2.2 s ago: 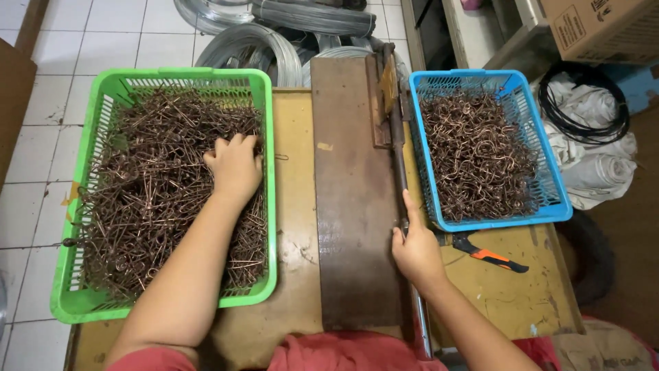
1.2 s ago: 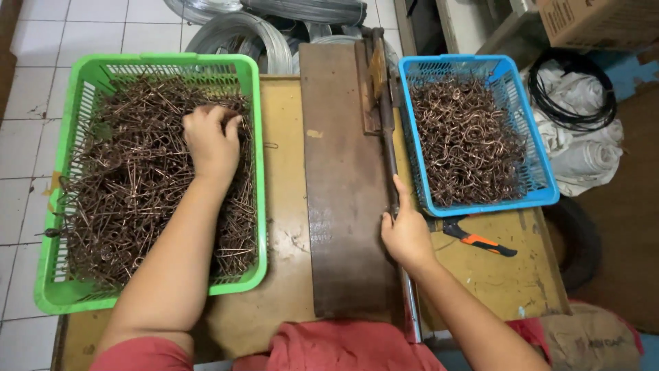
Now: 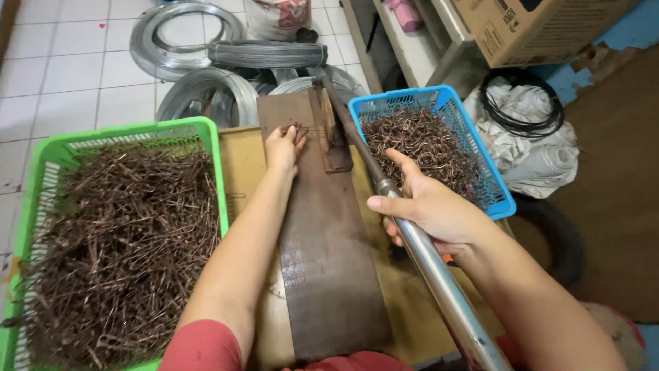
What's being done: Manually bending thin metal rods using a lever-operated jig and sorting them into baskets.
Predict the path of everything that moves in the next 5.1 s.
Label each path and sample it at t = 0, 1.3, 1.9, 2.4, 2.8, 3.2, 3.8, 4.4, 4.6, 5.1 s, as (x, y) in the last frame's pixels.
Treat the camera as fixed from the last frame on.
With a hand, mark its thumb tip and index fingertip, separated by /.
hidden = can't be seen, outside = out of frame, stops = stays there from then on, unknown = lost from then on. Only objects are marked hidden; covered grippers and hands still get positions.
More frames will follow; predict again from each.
long steel jig lever: (387, 188) (386, 231) (379, 231) (374, 230) (374, 228) (375, 231) (372, 228) (373, 234) stops
small bunch of copper-colored rods: (307, 130) (333, 140) (337, 137) (334, 134) stops
left hand: (293, 125)/(294, 122) (336, 133)/(331, 129) (336, 131)/(331, 128) (397, 186)/(410, 157) (397, 194)/(407, 174) (407, 202)/(411, 167) (406, 202)/(411, 167) (406, 202)/(410, 169) (402, 194)/(406, 163) (325, 136)/(317, 124)
right hand: (371, 206)/(389, 159) (373, 235)/(383, 195) (366, 232)/(373, 193) (362, 237)/(395, 197) (351, 247)/(384, 188) (361, 237)/(393, 190) (362, 240)/(390, 196) (364, 238)/(387, 197) (364, 234)/(384, 194) (363, 240)/(380, 196)

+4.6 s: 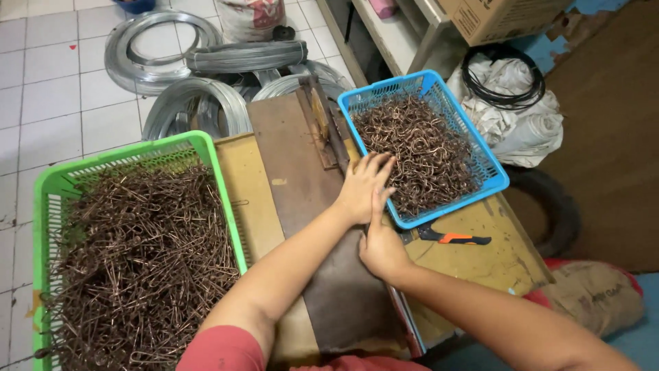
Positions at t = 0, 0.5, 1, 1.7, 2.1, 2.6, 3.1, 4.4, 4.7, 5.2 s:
long steel jig lever: (369, 231) (370, 231) (374, 229) (385, 189) (378, 229) (370, 227) (371, 229) stops
small bunch of copper-colored rods: (322, 138) (317, 138) (316, 139) (310, 145) (296, 144) hidden hidden hidden hidden hidden
left hand: (395, 188)/(395, 157) (313, 139)/(303, 127) (310, 138)/(308, 135) (315, 143)/(315, 147) (286, 127)/(289, 138) (438, 149)/(415, 130) (320, 183)/(309, 154) (195, 199)/(192, 202) (180, 193)/(183, 194) (184, 190)/(192, 194)
right hand: (362, 232)/(377, 190) (361, 238)/(373, 193) (362, 235)/(377, 197) (371, 201)/(384, 164) (362, 235)/(378, 202) (355, 231)/(367, 206) (352, 233)/(369, 203) (360, 235)/(370, 212) stops

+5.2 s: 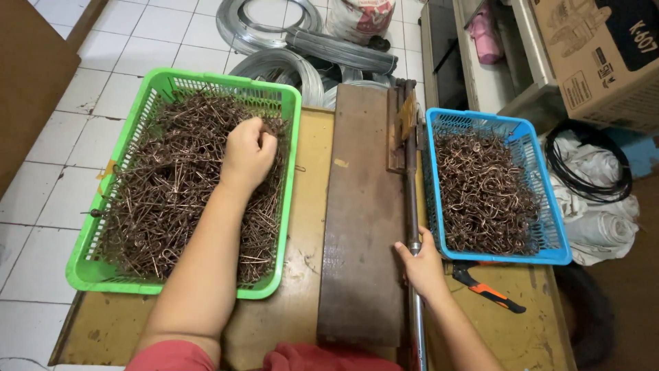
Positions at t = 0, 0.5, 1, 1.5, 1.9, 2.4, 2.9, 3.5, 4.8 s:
long steel jig lever: (414, 247) (414, 247) (414, 247) (414, 247) (414, 247) (414, 247) (423, 238) (467, 176) (458, 201)
small bunch of copper-colored rods: hidden hidden (286, 173) (279, 154) (253, 127) (277, 133) (308, 157) (372, 130) (390, 132)
left hand: (266, 135)/(270, 142) (271, 141)/(255, 134) (280, 185)/(283, 172) (272, 165)/(276, 134) (255, 130)/(257, 114) (284, 142)/(283, 120) (292, 142)/(293, 140) (361, 120)/(356, 123) (383, 124)/(380, 125)
right hand: (398, 245)/(414, 230) (399, 245)/(413, 231) (400, 244)/(414, 231) (399, 244)/(411, 232) (398, 244)/(407, 234) (399, 242)/(409, 229) (431, 232)/(419, 217) (474, 170)/(451, 158) (461, 194)/(443, 183)

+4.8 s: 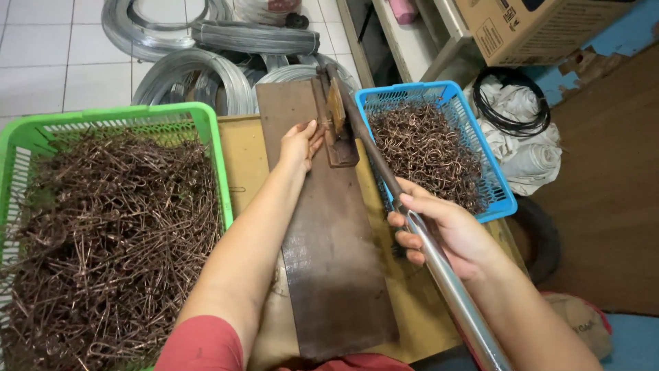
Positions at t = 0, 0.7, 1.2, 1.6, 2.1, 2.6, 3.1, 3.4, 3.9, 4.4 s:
long steel jig lever: (404, 204) (386, 228) (386, 225) (382, 233) stops
small bunch of copper-colored rods: (324, 127) (336, 132) (337, 131) (343, 130) (343, 130) (343, 130) (331, 127) (331, 131) (331, 128) (341, 130)
left hand: (315, 120)/(312, 121) (333, 124)/(328, 126) (334, 122)/(329, 123) (422, 170)/(436, 147) (420, 185)/(420, 167) (405, 180)/(416, 170) (322, 131)/(315, 122) (321, 127)/(323, 127) (323, 126)/(324, 125) (420, 214)/(425, 197)
right hand: (404, 198)/(385, 183) (387, 222)/(379, 211) (380, 221)/(382, 210) (362, 237)/(371, 219) (362, 239)/(370, 224) (374, 241)/(418, 199) (369, 247)/(401, 190) (374, 246)/(405, 192) (370, 243)/(399, 191) (370, 242)/(399, 198)

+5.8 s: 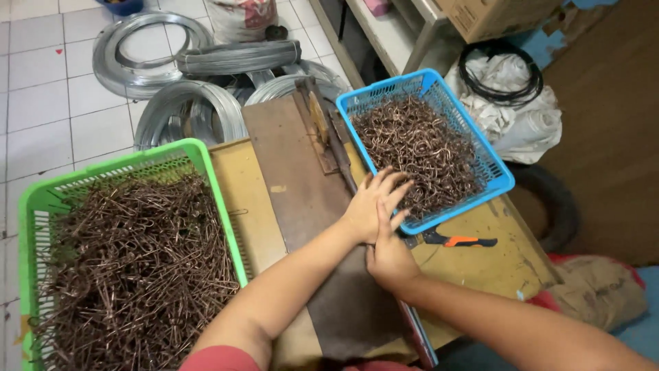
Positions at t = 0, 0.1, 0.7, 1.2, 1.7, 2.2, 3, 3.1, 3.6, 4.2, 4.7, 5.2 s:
long steel jig lever: (375, 241) (373, 239) (375, 242) (374, 242) (373, 238) (371, 241) (392, 196) (392, 197) (384, 237) (376, 238) stops
small bunch of copper-colored rods: (320, 142) (320, 142) (317, 138) (310, 141) (313, 136) (311, 141) (321, 160) (321, 162) (295, 148) (316, 134) (411, 143) hidden
left hand: (407, 209)/(413, 182) (407, 197)/(401, 171) (307, 139)/(308, 133) (308, 144)/(305, 130) (307, 144)/(305, 125) (306, 140)/(308, 130) (326, 164)/(324, 160) (329, 164)/(325, 166) (285, 131)/(291, 140) (311, 134)/(315, 124) (418, 171)/(412, 128) (322, 182)/(298, 147)
right hand: (371, 247)/(382, 205) (367, 244)/(378, 197) (365, 247)/(380, 203) (360, 248)/(368, 231) (364, 244)/(364, 235) (359, 247)/(367, 220) (393, 186)/(392, 172) (389, 187)/(388, 171) (370, 241)/(368, 222) (360, 242)/(372, 220) (358, 241)/(366, 221) (355, 240)/(362, 230)

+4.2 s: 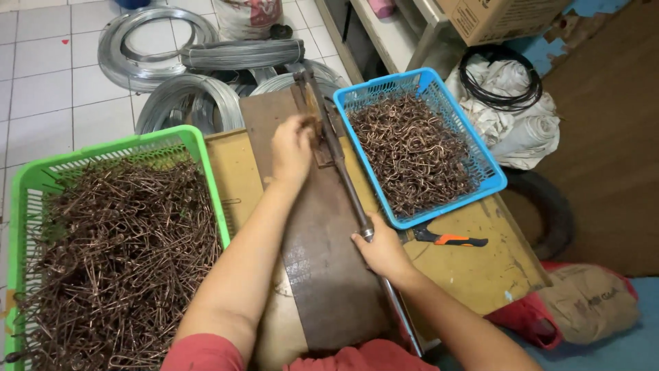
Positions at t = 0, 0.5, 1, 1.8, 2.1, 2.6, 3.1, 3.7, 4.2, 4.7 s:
long steel jig lever: (368, 233) (364, 232) (364, 231) (364, 231) (364, 231) (364, 231) (364, 231) (369, 206) (370, 213) (370, 217)
small bunch of copper-colored rods: (312, 127) (403, 137) hidden hidden hidden hidden hidden hidden hidden hidden
small bunch of copper-colored rods: hidden hidden hidden hidden (159, 173) (188, 189) (283, 200) (304, 137) stops
left hand: (307, 127)/(311, 118) (412, 167)/(408, 125) (315, 174)/(293, 138) (176, 192)/(174, 190) (159, 181)/(164, 176) (188, 171)/(188, 170) (281, 192)/(285, 189) (304, 135)/(301, 132) (299, 133)/(299, 118) (301, 130)/(298, 129)
right hand: (352, 236)/(365, 215) (350, 235)/(359, 217) (347, 234)/(355, 225) (346, 235)/(358, 228) (345, 235)/(356, 230) (347, 233)/(357, 229) (345, 236)/(354, 223) (358, 216)/(363, 170) (356, 220)/(364, 174) (357, 227)/(368, 179)

